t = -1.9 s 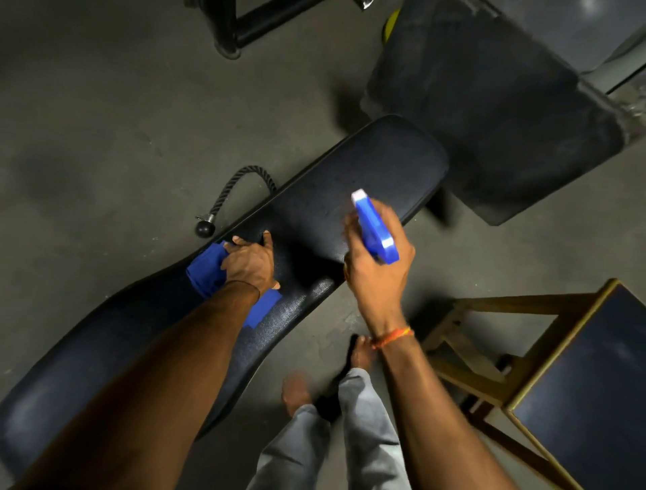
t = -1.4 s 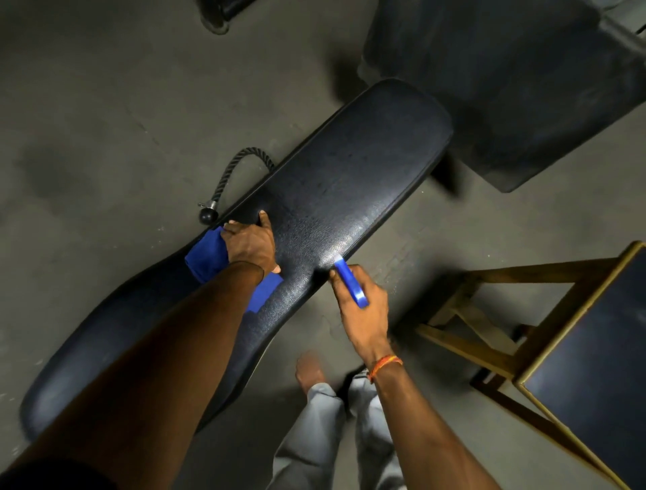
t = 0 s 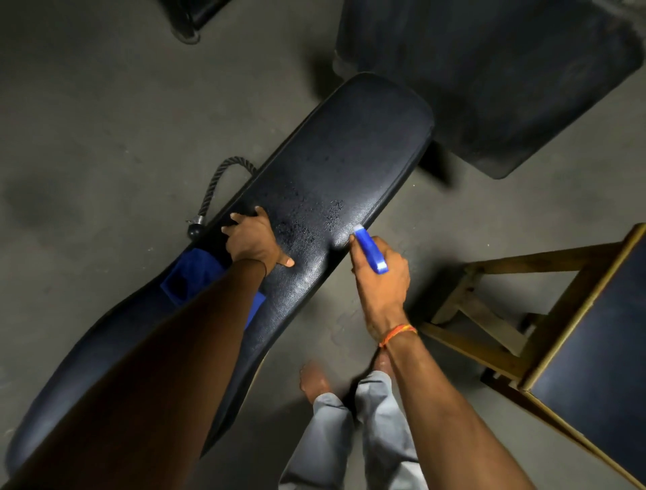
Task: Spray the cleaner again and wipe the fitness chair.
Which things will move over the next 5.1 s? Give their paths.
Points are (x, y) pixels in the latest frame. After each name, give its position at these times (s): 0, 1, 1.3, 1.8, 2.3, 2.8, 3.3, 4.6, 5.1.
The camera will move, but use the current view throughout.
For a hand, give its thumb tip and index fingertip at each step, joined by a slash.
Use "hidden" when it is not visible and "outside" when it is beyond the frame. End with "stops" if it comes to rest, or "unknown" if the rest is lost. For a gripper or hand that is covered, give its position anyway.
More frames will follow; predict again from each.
spray bottle with blue trigger head: (372, 259) (379, 258) (424, 229) (408, 273) (347, 273) (274, 275) (109, 353) (106, 396) (106, 396)
folded blue towel: (202, 283) (202, 283) (202, 283) (202, 283) (202, 283) (202, 283) (202, 283) (226, 297) (229, 244)
left hand: (295, 266)/(256, 205) (299, 266)/(254, 198) (299, 265)/(255, 198) (297, 264)/(256, 196) (295, 298)/(286, 256) (301, 318)/(259, 284) (171, 361)/(112, 352) (229, 367)/(203, 342) (220, 291)/(196, 271)
right hand: (354, 237)/(363, 261) (363, 224)/(364, 247) (426, 168)/(416, 200) (401, 221)/(394, 242) (335, 228)/(331, 239) (218, 280)/(240, 244) (252, 312)/(235, 304) (229, 307)/(215, 279) (220, 243)/(213, 211)

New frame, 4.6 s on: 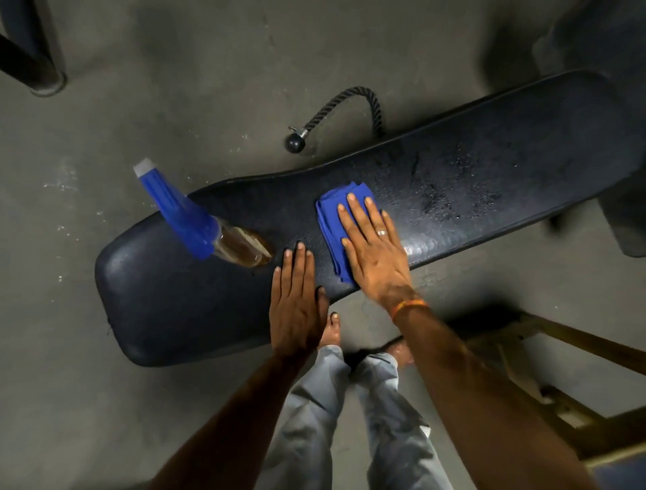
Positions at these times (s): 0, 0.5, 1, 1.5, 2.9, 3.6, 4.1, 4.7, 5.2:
folded blue towel: (347, 228) (372, 179) (393, 162) (392, 154) (438, 154) (460, 154) (469, 135) (510, 144) (504, 115)
left hand: (316, 290)/(303, 256) (342, 218)/(328, 188) (342, 216)/(328, 186) (342, 216)/(329, 185) (389, 179)/(375, 150) (389, 178)/(375, 149) (389, 179)/(376, 151) (459, 134)/(437, 112) (458, 134)/(436, 112)
right hand: (348, 239)/(347, 205) (368, 174)/(376, 139) (391, 153)/(405, 122) (391, 146)/(403, 112) (432, 147)/(434, 114) (456, 156)/(463, 120) (466, 130)/(471, 95) (508, 143)/(520, 108) (504, 109)/(511, 77)

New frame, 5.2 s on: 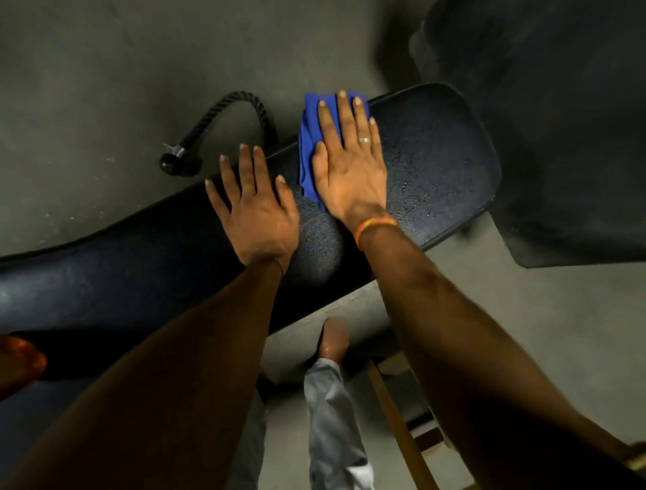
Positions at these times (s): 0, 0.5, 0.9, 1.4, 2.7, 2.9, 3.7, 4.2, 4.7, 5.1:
folded blue towel: (331, 149) (367, 143) (387, 208) (391, 204) (428, 118) (453, 170) (447, 176) (388, 179) (387, 180) (393, 144)
left hand: (275, 178)/(249, 150) (276, 180)/(251, 151) (275, 178)/(251, 150) (277, 180)/(252, 152) (346, 162)/(327, 124) (346, 162)/(327, 124) (346, 161)/(328, 123) (352, 157)/(333, 125) (373, 183)/(368, 144) (409, 121)/(387, 86)
right hand: (323, 145)/(330, 102) (363, 138)/(376, 97) (381, 214)/(394, 176) (386, 208)/(395, 165) (428, 109)/(444, 72) (447, 168)/(476, 133) (436, 181)/(470, 156) (439, 174)/(433, 140) (444, 132)/(457, 94) (448, 132)/(461, 97)

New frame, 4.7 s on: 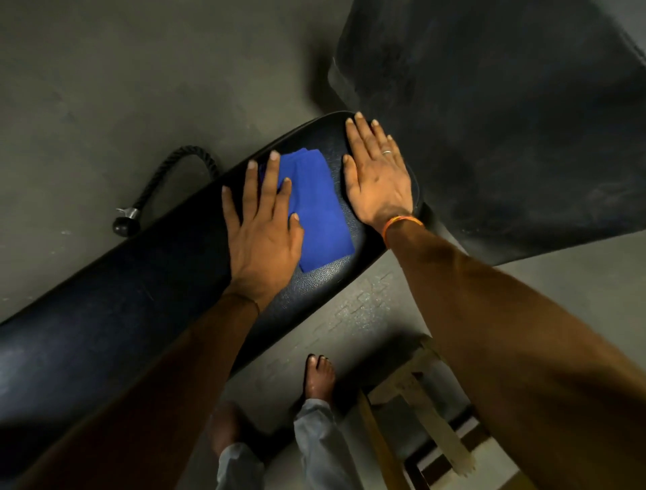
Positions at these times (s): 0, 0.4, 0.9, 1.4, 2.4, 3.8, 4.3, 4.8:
folded blue towel: (306, 210) (307, 175) (312, 181) (296, 189) (228, 260) (108, 353) (58, 375) (30, 385)
left hand: (289, 216)/(278, 180) (313, 152)/(288, 123) (319, 162)/(295, 129) (308, 176)/(278, 142) (239, 257)/(214, 218) (121, 358)/(91, 318) (73, 381)/(39, 343) (41, 393)/outside
right hand: (349, 156)/(355, 119) (355, 155)/(362, 121) (351, 158)/(357, 123) (338, 171)/(336, 131) (289, 226)/(309, 185) (187, 300)/(190, 252) (169, 324)/(155, 278) (149, 334)/(158, 282)

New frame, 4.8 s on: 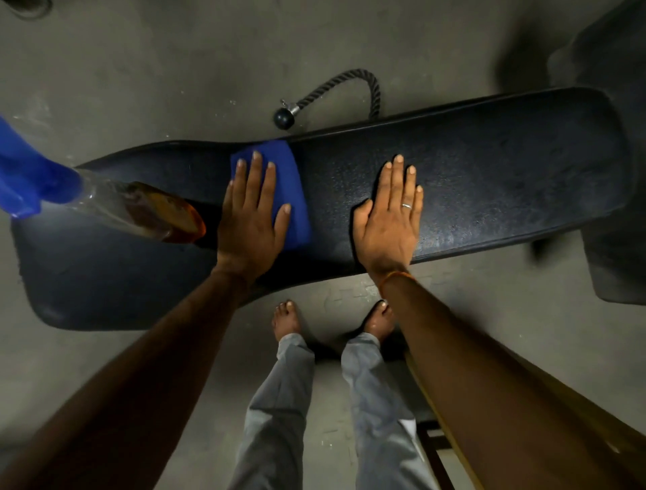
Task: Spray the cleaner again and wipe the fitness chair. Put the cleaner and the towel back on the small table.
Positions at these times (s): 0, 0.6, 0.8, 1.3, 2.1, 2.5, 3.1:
spray bottle with blue trigger head: (101, 197) (101, 197) (101, 197) (101, 197) (178, 273) outside outside
folded blue towel: (273, 196) (267, 221) (260, 218) (258, 221) (346, 330) outside outside
left hand: (284, 205)/(263, 167) (279, 232)/(259, 195) (272, 247)/(257, 210) (185, 273)/(133, 246) (232, 324)/(207, 270) outside/(470, 428) outside
right hand: (371, 201)/(395, 165) (352, 202)/(383, 171) (300, 225)/(316, 195) (257, 234)/(284, 188) (344, 329)/(372, 312) outside outside

